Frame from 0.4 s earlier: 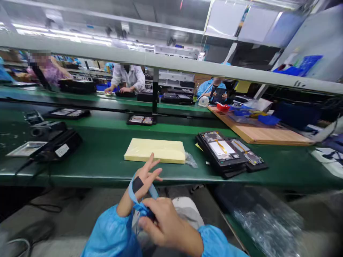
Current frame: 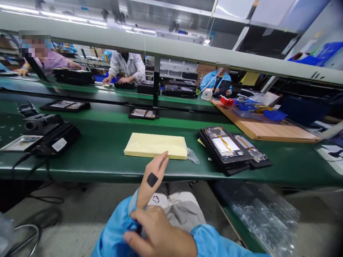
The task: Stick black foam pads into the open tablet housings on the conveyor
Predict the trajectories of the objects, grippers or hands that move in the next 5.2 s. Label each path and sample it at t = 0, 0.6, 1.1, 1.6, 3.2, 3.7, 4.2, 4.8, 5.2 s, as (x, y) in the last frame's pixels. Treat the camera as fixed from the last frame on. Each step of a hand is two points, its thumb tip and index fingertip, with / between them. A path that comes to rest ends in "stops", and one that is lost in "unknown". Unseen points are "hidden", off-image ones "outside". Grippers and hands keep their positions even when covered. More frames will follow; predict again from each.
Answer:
plastic-wrapped pack of yellow sheets: (156, 146) (156, 146) (156, 146) (156, 146) (156, 146) (152, 149) (139, 140) (130, 137) (130, 137)
open tablet on black foam tray: (223, 145) (223, 145) (223, 145) (223, 145) (223, 145) (220, 151) (209, 150) (213, 141) (213, 141)
left hand: (166, 158)/(167, 152) (171, 145)/(172, 145) (181, 154)/(179, 148) (207, 193)/(204, 191) (175, 154)/(187, 150) (168, 171)/(172, 158) (148, 149)/(155, 138) (184, 127)/(185, 129) (178, 123)/(179, 126)
right hand: (121, 242)/(129, 226) (148, 191)/(149, 191) (154, 175)/(154, 177) (162, 176)/(157, 177) (169, 170)/(170, 173) (240, 150)/(238, 150) (229, 151)/(227, 148) (169, 152)/(170, 155) (171, 144)/(165, 152)

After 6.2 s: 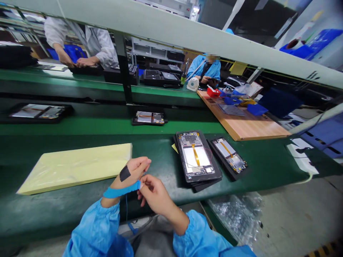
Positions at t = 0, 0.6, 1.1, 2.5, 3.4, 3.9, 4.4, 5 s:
left hand: (154, 158)/(144, 171) (149, 165)/(138, 178) (146, 181)/(135, 187) (106, 176)/(116, 181) (105, 160)/(119, 168) (78, 171)/(100, 171) (127, 158)/(129, 160) (183, 159)/(177, 155)
right hand: (134, 183)/(139, 187) (134, 191)/(140, 194) (136, 194)/(136, 197) (137, 185)/(141, 198) (132, 198)/(123, 192) (121, 197)/(125, 179) (109, 216)/(121, 201) (219, 160)/(210, 156)

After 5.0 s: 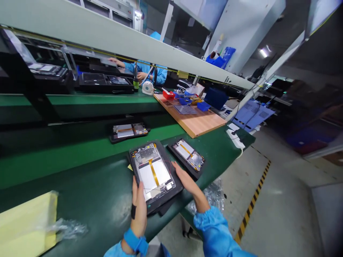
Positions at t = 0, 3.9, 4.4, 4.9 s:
open tablet on black foam tray: (154, 173) (95, 205) stops
open tablet on black foam tray: hidden hidden (93, 120) (190, 154)
right hand: (176, 167)/(171, 162) (60, 124)/(66, 123) (118, 123)/(127, 121) (207, 156)/(210, 157)

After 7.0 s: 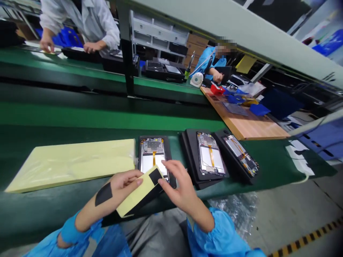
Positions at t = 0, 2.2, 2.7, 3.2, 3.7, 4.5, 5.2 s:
open tablet on black foam tray: (154, 157) (154, 157) (154, 157) (154, 157) (152, 158) (153, 165) (153, 164)
yellow backing sheet with black foam pads: (140, 191) hidden (139, 203) (83, 163) (107, 147) (107, 147) hidden
small black foam pad: hidden hidden (135, 178) (175, 158) (181, 170) (170, 167) (166, 161)
right hand: (160, 180)/(158, 166) (127, 200)/(131, 202) (137, 178)/(137, 182) (179, 155)/(178, 161) (183, 168)/(182, 171) (170, 168)/(170, 168) (167, 162)/(166, 164)

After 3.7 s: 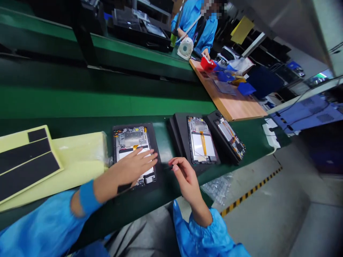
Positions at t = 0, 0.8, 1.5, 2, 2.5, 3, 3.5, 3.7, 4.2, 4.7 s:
open tablet on black foam tray: (134, 153) (136, 163) stops
small black foam pad: (171, 166) (158, 162) (152, 154) (151, 153) (151, 153) (152, 151) (152, 152) (151, 152) (153, 155) (153, 158)
left hand: (142, 171)/(155, 167) (152, 152)/(147, 157) (152, 144)/(148, 150) stops
right hand: (174, 165)/(173, 167) (158, 163)/(157, 162) (153, 156)/(153, 158) (153, 155)/(152, 156) (153, 154)/(152, 156) (153, 155)/(153, 152) (155, 156)/(150, 151) (148, 165)/(149, 154) (156, 166)/(154, 157) (156, 160)/(154, 163)

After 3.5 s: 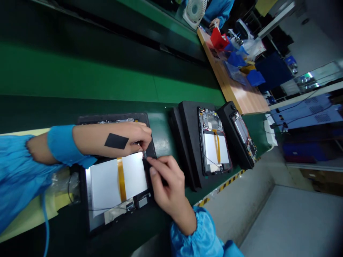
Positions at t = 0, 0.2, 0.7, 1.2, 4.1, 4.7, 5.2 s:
right hand: (150, 168)/(143, 159) (140, 181)/(141, 162) (152, 183)/(149, 167) (152, 171)/(148, 175) (151, 170)/(146, 173) (152, 168)/(148, 172) (148, 171)/(146, 174)

